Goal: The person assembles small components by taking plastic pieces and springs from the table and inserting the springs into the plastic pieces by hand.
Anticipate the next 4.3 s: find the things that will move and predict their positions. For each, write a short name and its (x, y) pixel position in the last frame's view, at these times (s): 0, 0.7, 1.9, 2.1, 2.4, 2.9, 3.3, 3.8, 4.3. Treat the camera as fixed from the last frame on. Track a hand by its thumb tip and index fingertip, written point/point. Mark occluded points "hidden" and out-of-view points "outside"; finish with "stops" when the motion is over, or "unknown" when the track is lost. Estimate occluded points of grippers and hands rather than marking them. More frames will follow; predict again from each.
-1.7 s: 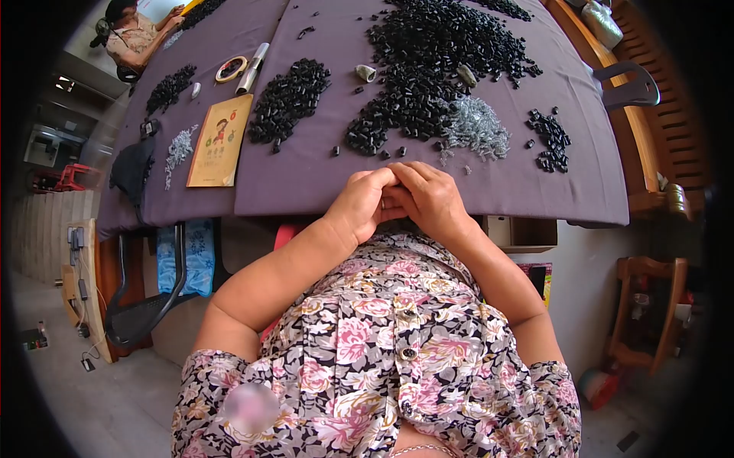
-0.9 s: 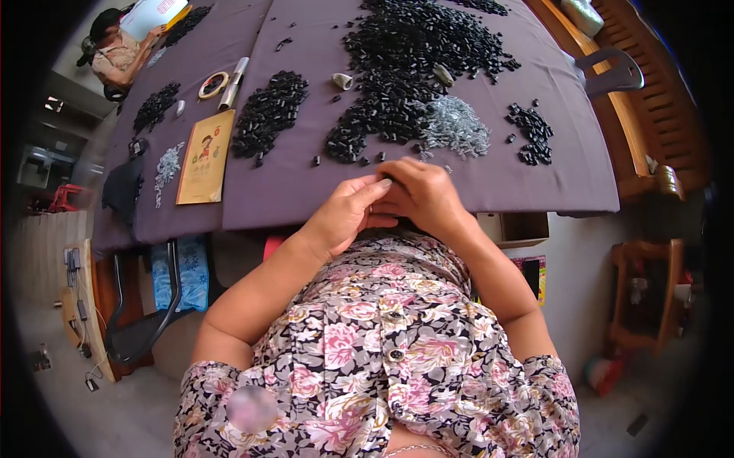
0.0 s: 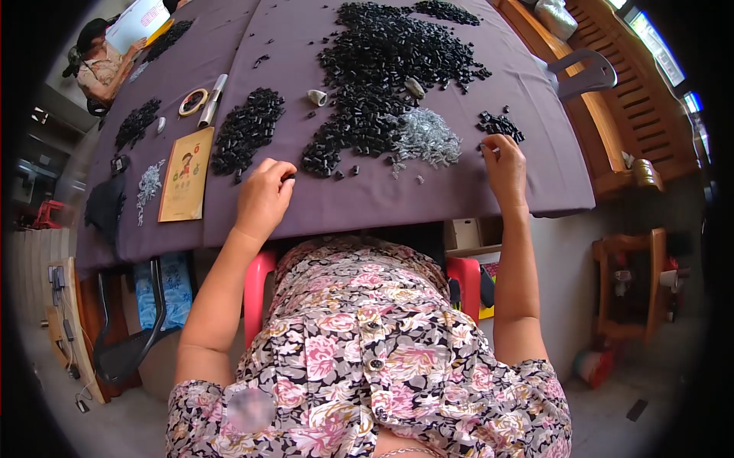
black plastic piece: (289, 176) (288, 177) (341, 191) (343, 192) (346, 196) (347, 198) (348, 199) (357, 192) (361, 198)
left hand: (290, 181)/(291, 172) (287, 181)/(287, 170) (337, 193)/(338, 186) (342, 196)/(342, 190) (346, 202)/(345, 196) (347, 205)/(347, 197) (347, 206)/(349, 198) (351, 194)/(356, 189) (353, 198)/(356, 195)
right hand: (485, 148)/(485, 141) (439, 172)/(440, 166) (399, 182)/(399, 176) (399, 185)/(397, 177) (408, 178)/(404, 171) (394, 182)/(395, 173) (385, 192)/(387, 184) (371, 210)/(373, 204) (369, 212)/(372, 206)

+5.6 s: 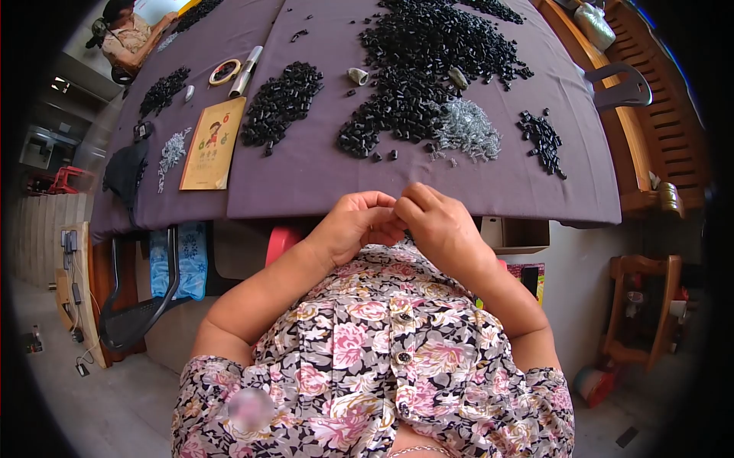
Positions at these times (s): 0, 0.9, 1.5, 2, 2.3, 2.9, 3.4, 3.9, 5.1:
black plastic piece: hidden (393, 194) (390, 193) (389, 195) (400, 160) (374, 162) (386, 175) (393, 176) (399, 185)
small black plastic cap: hidden hidden hidden hidden hidden hidden hidden (397, 169) (405, 183)
left hand: (393, 207)/(400, 209) (386, 195)/(391, 196) (384, 195)/(388, 195) (381, 197)/(386, 196) (393, 162)/(395, 159) (371, 164)/(374, 161) (382, 176)/(385, 172) (389, 178)/(394, 175) (398, 191)/(402, 185)
right hand: (407, 225)/(402, 211) (430, 144)/(428, 138) (417, 139)/(415, 134) (425, 136)/(421, 124) (426, 132)/(422, 125) (431, 137)/(427, 131) (415, 145)/(415, 140) (397, 174)/(399, 167) (415, 188)/(411, 178)

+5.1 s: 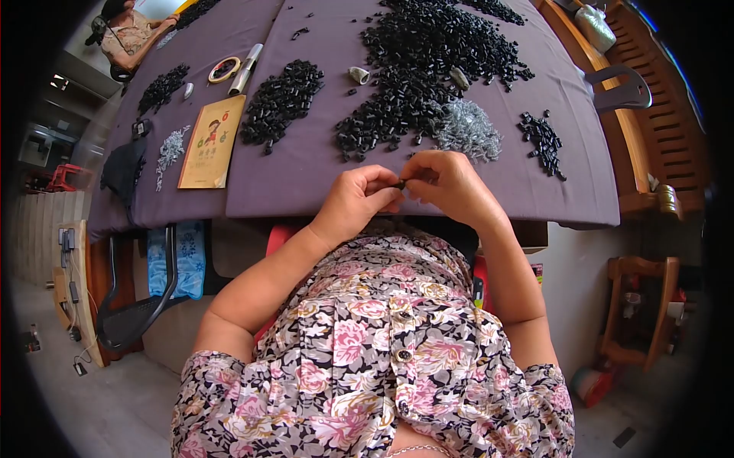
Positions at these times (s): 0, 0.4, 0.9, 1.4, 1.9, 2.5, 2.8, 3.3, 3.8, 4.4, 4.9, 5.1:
left hand: (397, 191)/(400, 184) (395, 189)/(399, 183) (399, 186)/(402, 183) (402, 188)/(406, 183) (410, 187)/(415, 185) (395, 175)/(405, 174) (395, 177)/(407, 180) (395, 182)/(408, 193) (396, 179)/(411, 194) stops
right hand: (414, 187)/(410, 178) (410, 185)/(405, 175) (414, 185)/(413, 179) (412, 185)/(409, 181) (417, 182)/(414, 176) (412, 189)/(407, 160) (395, 195)/(400, 178) (395, 200)/(399, 185) (394, 198)/(395, 181) (394, 195)/(394, 180) stops

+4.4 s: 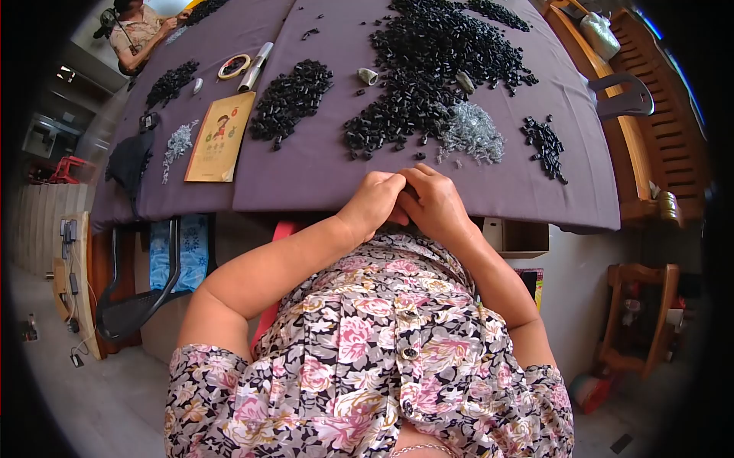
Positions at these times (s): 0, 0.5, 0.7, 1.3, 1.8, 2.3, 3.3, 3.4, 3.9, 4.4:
left hand: (402, 175)/(417, 195) (401, 177)/(417, 194) (403, 179)/(417, 196) (404, 177)/(417, 196) (409, 172)/(423, 190) (410, 174)/(420, 193) (409, 159)/(411, 158) (406, 153)/(404, 143) (399, 152)/(399, 145) (369, 154)/(368, 148)
right hand: (399, 194)/(400, 180) (399, 194)/(399, 175) (400, 194)/(399, 175) (401, 191)/(401, 178) (402, 189)/(401, 161) (403, 190)/(408, 177) (454, 155)/(458, 138) (489, 145)/(492, 126) (453, 158)/(453, 149) (451, 162)/(447, 153)

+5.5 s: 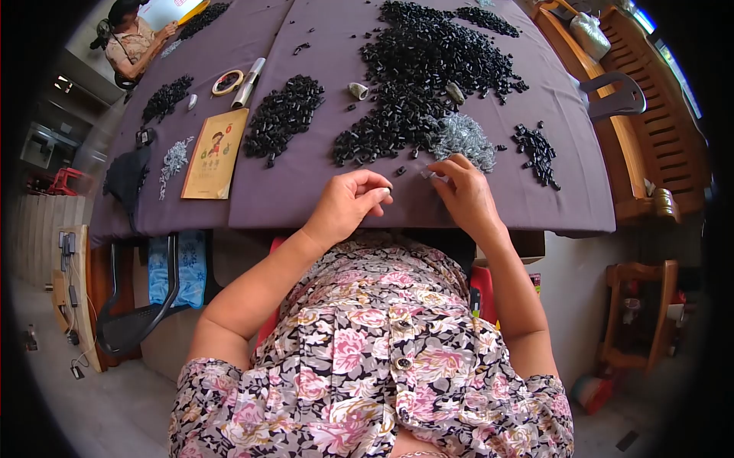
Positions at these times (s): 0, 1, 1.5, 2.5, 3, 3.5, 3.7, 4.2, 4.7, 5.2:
black plastic piece: (389, 190) (397, 192) (397, 203) (378, 189) (379, 189) (391, 186) (393, 187) (393, 189) (388, 185) hidden
small metal spring: (430, 175) (405, 191) hidden hidden hidden hidden hidden hidden hidden hidden
left hand: (385, 192)/(389, 188) (395, 195)/(399, 190) (396, 208)/(398, 203) (373, 190)/(376, 190) (375, 191)/(379, 188) (387, 187)/(394, 186) (388, 187)/(395, 187) (388, 188)/(395, 190) (381, 184)/(390, 186) (383, 186)/(395, 193)
right hand: (435, 183)/(432, 169) (411, 195)/(412, 189) (410, 203)/(407, 196) (409, 150)/(408, 147) (399, 155)/(402, 152) (398, 179)/(401, 177) (397, 178)/(401, 178) (396, 184)/(399, 182) (394, 201)/(389, 174) (385, 203)/(385, 182)

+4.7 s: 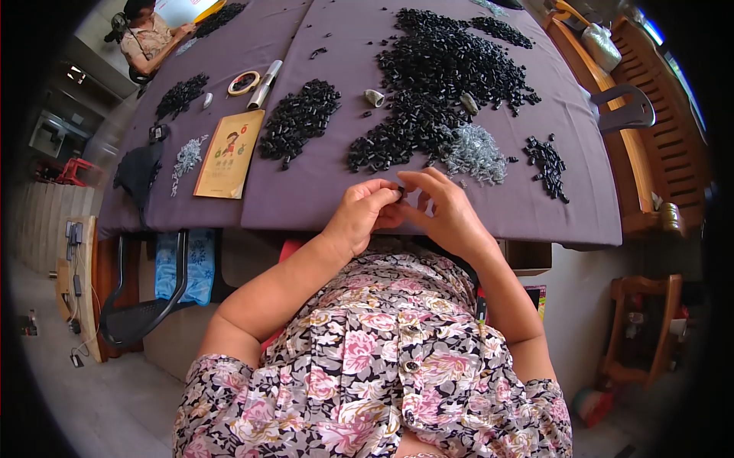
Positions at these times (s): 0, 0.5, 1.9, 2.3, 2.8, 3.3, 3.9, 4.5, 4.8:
left hand: (394, 190)/(403, 192) (397, 192)/(408, 199) (413, 158)/(410, 152) (413, 168)/(413, 161) (398, 184)/(400, 176) (394, 189)/(396, 182) (394, 189)/(395, 180) (403, 193)/(406, 185) (397, 178)/(401, 175)
right hand: (407, 208)/(403, 181) (397, 209)/(399, 188) (536, 168)/(541, 146) (459, 164)/(457, 159) (431, 154)/(429, 156) (443, 154)/(441, 152) (433, 160)/(432, 155) (414, 191)/(414, 184) (414, 193)/(417, 186)

